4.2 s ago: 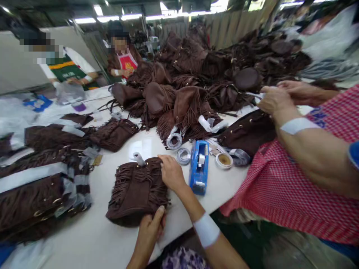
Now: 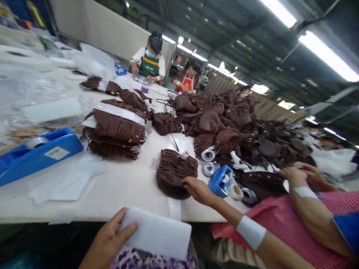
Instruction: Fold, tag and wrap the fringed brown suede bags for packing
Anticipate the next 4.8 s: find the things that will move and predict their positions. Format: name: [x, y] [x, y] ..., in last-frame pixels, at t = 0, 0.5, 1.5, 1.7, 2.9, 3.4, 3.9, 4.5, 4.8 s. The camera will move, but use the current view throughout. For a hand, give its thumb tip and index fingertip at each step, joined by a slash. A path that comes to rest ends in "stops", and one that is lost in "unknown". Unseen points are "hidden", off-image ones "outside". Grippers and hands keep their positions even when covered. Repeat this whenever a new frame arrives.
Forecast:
fringed brown suede bag: [176, 173] [181, 167] [180, 173] [180, 173] [181, 172] stops
white foam padding sheet: [156, 233] [180, 195] [168, 196] [169, 195] [190, 200] stops
left hand: [133, 222]/[133, 216] [175, 186]/[171, 189] [169, 184]/[167, 182] [165, 187]/[164, 187] [181, 196]/[190, 185] [183, 198]/[191, 184] [181, 196]/[190, 187] [180, 201]/[187, 187] [181, 200]/[188, 187]
right hand: [185, 186]/[181, 183] [191, 180]/[185, 177] [184, 201]/[179, 191] [184, 201]/[179, 193] [199, 214]/[194, 214] [199, 191]/[197, 187] [203, 194]/[200, 188] stops

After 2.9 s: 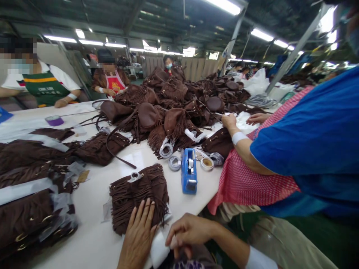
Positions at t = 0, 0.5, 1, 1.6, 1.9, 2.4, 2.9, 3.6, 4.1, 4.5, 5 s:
right hand: [171, 239]/[168, 242] [170, 199]/[167, 196] [173, 201]/[168, 197] [172, 202]/[164, 200] [172, 200]/[165, 198] [173, 198]/[166, 199] [168, 206]/[167, 209] [173, 202]/[168, 197] [170, 208]/[167, 206] [171, 207]/[166, 207] [145, 205]/[143, 189]

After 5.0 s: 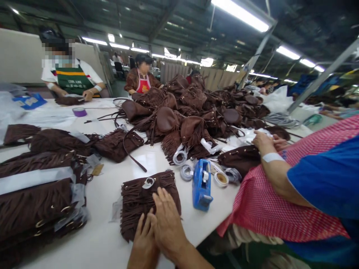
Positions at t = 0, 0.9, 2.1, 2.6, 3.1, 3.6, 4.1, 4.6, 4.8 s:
left hand: [163, 232]/[166, 217] [169, 234]/[167, 218] [171, 235]/[164, 221] [163, 233]/[163, 220] [148, 252]/[142, 230] [118, 242]/[123, 225] [111, 241]/[114, 229] [131, 220]/[134, 218] [114, 219]/[114, 225]
right hand: [159, 213]/[158, 196] [143, 221]/[143, 210] [160, 199]/[156, 187] [160, 200]/[157, 190] [155, 204]/[155, 192] [155, 204]/[155, 192] [157, 203]/[156, 191] stops

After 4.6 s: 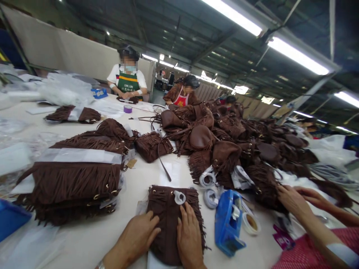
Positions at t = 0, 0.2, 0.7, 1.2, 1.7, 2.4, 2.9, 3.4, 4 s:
left hand: [156, 229]/[157, 228] [141, 221]/[138, 226] [159, 192]/[162, 193] [160, 195]/[158, 188] [165, 200]/[166, 196] [146, 196]/[141, 201] [179, 223]/[187, 208] [178, 225]/[187, 212] [171, 220]/[175, 205]
right hand: [180, 221]/[181, 207] [181, 221]/[181, 207] [183, 220]/[183, 207] [182, 221]/[183, 206] [183, 219]/[183, 206] [181, 220]/[184, 206] [181, 221]/[184, 205] [182, 207]/[181, 188] [177, 222]/[174, 204]

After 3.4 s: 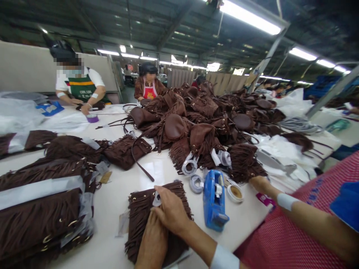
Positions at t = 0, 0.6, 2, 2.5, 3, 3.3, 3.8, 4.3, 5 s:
left hand: [163, 225]/[170, 209] [153, 224]/[155, 207] unknown
right hand: [161, 207]/[156, 189] [160, 223]/[154, 206] [142, 115]/[141, 116] [166, 191]/[161, 185] [167, 193]/[161, 185] [166, 192]/[161, 185] outside unknown

